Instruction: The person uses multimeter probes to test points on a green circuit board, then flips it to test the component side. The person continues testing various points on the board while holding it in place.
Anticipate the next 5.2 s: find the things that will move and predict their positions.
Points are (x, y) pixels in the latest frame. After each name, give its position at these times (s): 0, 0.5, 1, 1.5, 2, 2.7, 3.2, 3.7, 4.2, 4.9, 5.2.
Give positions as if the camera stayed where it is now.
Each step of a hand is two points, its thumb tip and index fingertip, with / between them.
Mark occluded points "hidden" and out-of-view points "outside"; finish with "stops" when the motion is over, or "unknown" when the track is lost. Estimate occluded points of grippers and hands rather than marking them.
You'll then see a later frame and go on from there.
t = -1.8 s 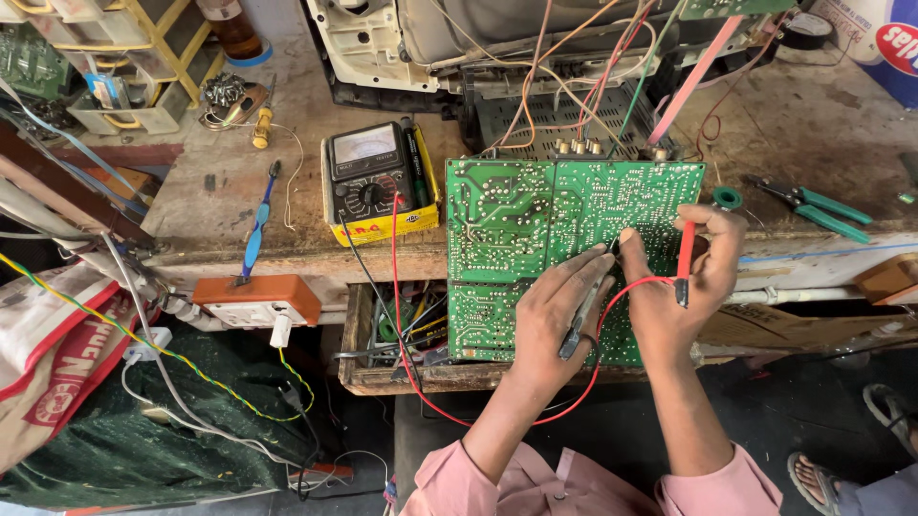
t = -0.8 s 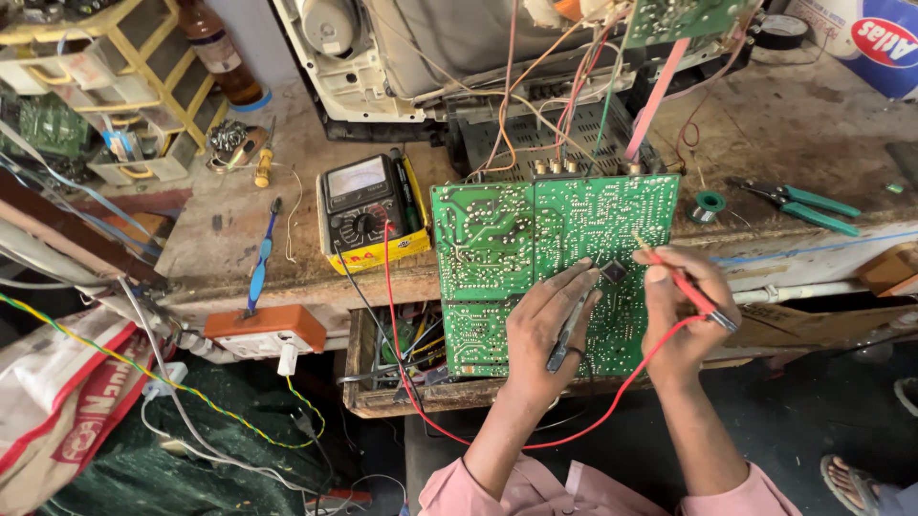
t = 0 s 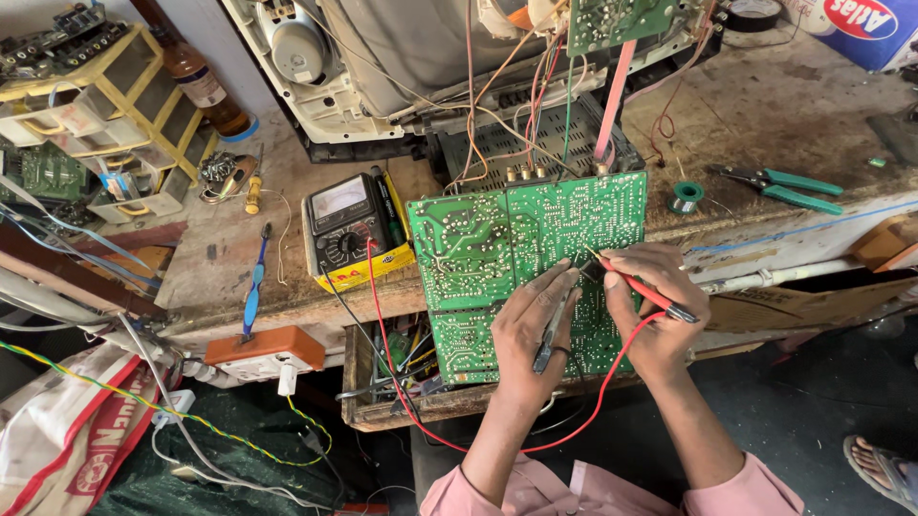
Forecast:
black multimeter probe: (554, 325) (558, 322) (560, 320) (553, 320) (558, 327) (558, 328) (558, 325) (561, 323) (563, 323) (571, 321) (577, 321)
left hand: (575, 295)/(574, 271) (578, 294)/(578, 269) (580, 291)/(580, 268) (571, 296)/(570, 268) (577, 302)/(575, 275) (578, 299)/(578, 272) (580, 296)/(579, 271) (584, 293)/(582, 265) (583, 293)/(581, 265) (588, 298)/(588, 267) (592, 305)/(589, 277)

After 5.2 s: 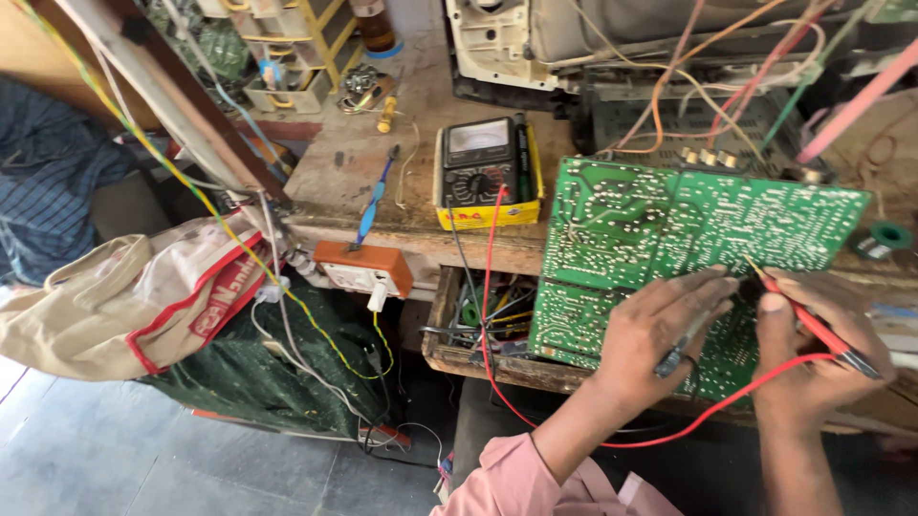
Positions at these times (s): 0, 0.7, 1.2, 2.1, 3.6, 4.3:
red multimeter probe: (815, 325) (777, 285) (776, 281) (817, 338) (796, 343) (793, 342)
right hand: (772, 298)/(777, 291) (783, 302)/(765, 292) (783, 302)/(759, 283) (779, 309)/(782, 300) (751, 300)/(762, 289) (753, 308)/(757, 295)

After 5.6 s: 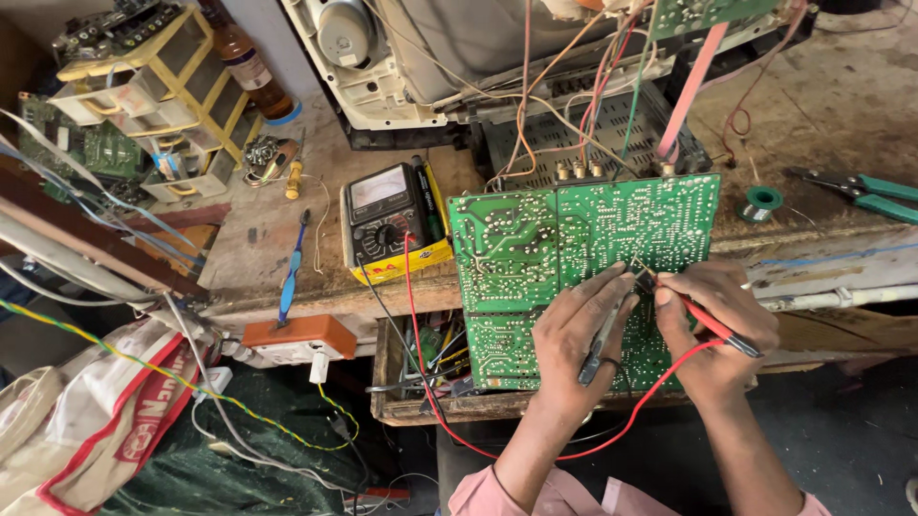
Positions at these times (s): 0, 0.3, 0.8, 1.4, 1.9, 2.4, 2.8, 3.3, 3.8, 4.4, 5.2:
red multimeter probe: (709, 318) (709, 318) (712, 318) (711, 325) (706, 315) (701, 313) (698, 313) (704, 305) (706, 308) (706, 277) (715, 277)
right hand: (659, 284)/(667, 274) (664, 285)/(668, 282) (668, 282)/(674, 276) (662, 288)/(667, 276) (665, 285)/(672, 270) (664, 285)/(668, 272) (664, 284)/(668, 269) (674, 285)/(673, 274) (675, 279)/(679, 268) (653, 244)/(688, 234) (658, 243)/(694, 230)

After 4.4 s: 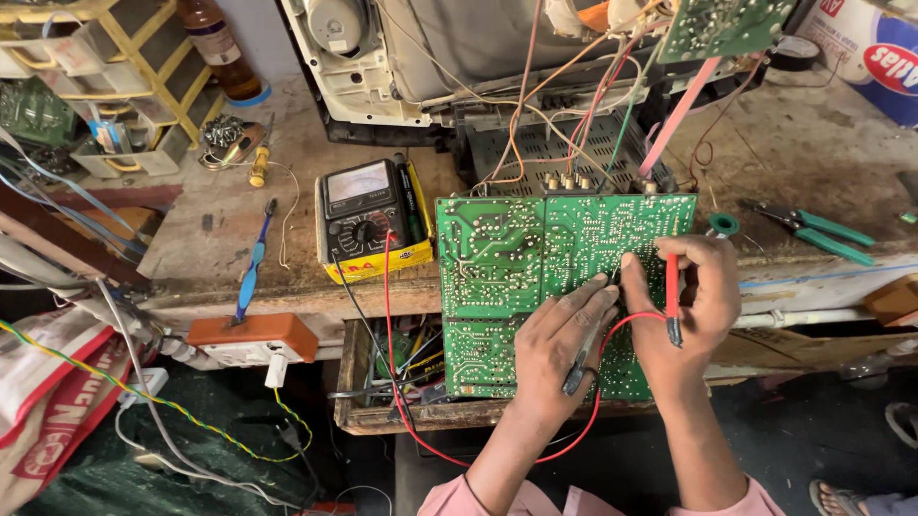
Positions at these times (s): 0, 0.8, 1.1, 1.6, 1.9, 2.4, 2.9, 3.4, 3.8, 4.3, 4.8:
red multimeter probe: (673, 291) (680, 292) (681, 291) (682, 290) (681, 290) (683, 290) (683, 289) (682, 290) (683, 289) (711, 306) (678, 318)
right hand: (626, 258)/(660, 250) (630, 257)/(664, 248) (626, 260)/(667, 245) (627, 258)/(668, 248) (630, 257)/(668, 247) (627, 258)/(669, 246) (630, 256)/(670, 248) (631, 257)/(669, 244) (629, 257)/(669, 245) (667, 269)/(670, 258) (641, 290)/(652, 275)

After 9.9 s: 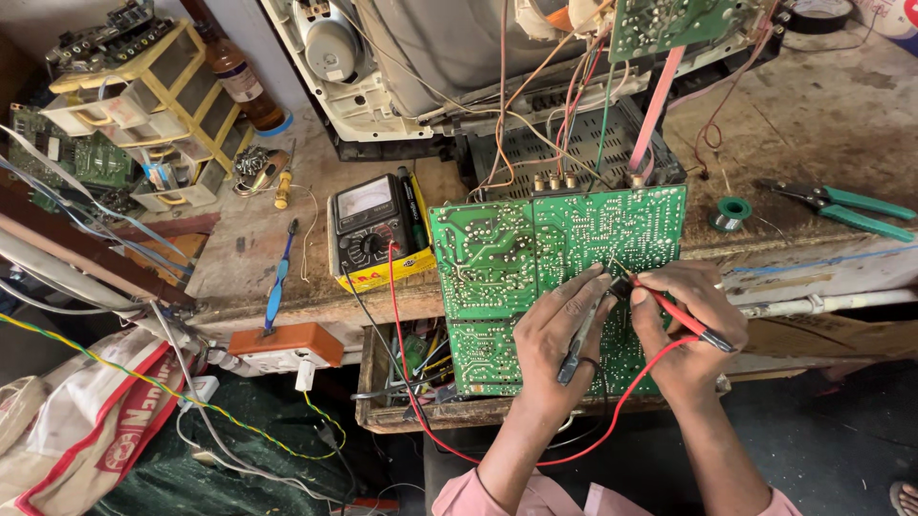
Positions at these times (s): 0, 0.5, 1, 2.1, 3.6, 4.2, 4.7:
red multimeter probe: (681, 315) (682, 316) (684, 314) (702, 320) (697, 331) (695, 328) (701, 324)
right hand: (638, 287)/(644, 277) (638, 288)/(643, 276) (642, 284)/(646, 277) (666, 290)/(673, 281) (649, 298)/(652, 286) (651, 298)/(655, 286) (655, 292)/(657, 285)

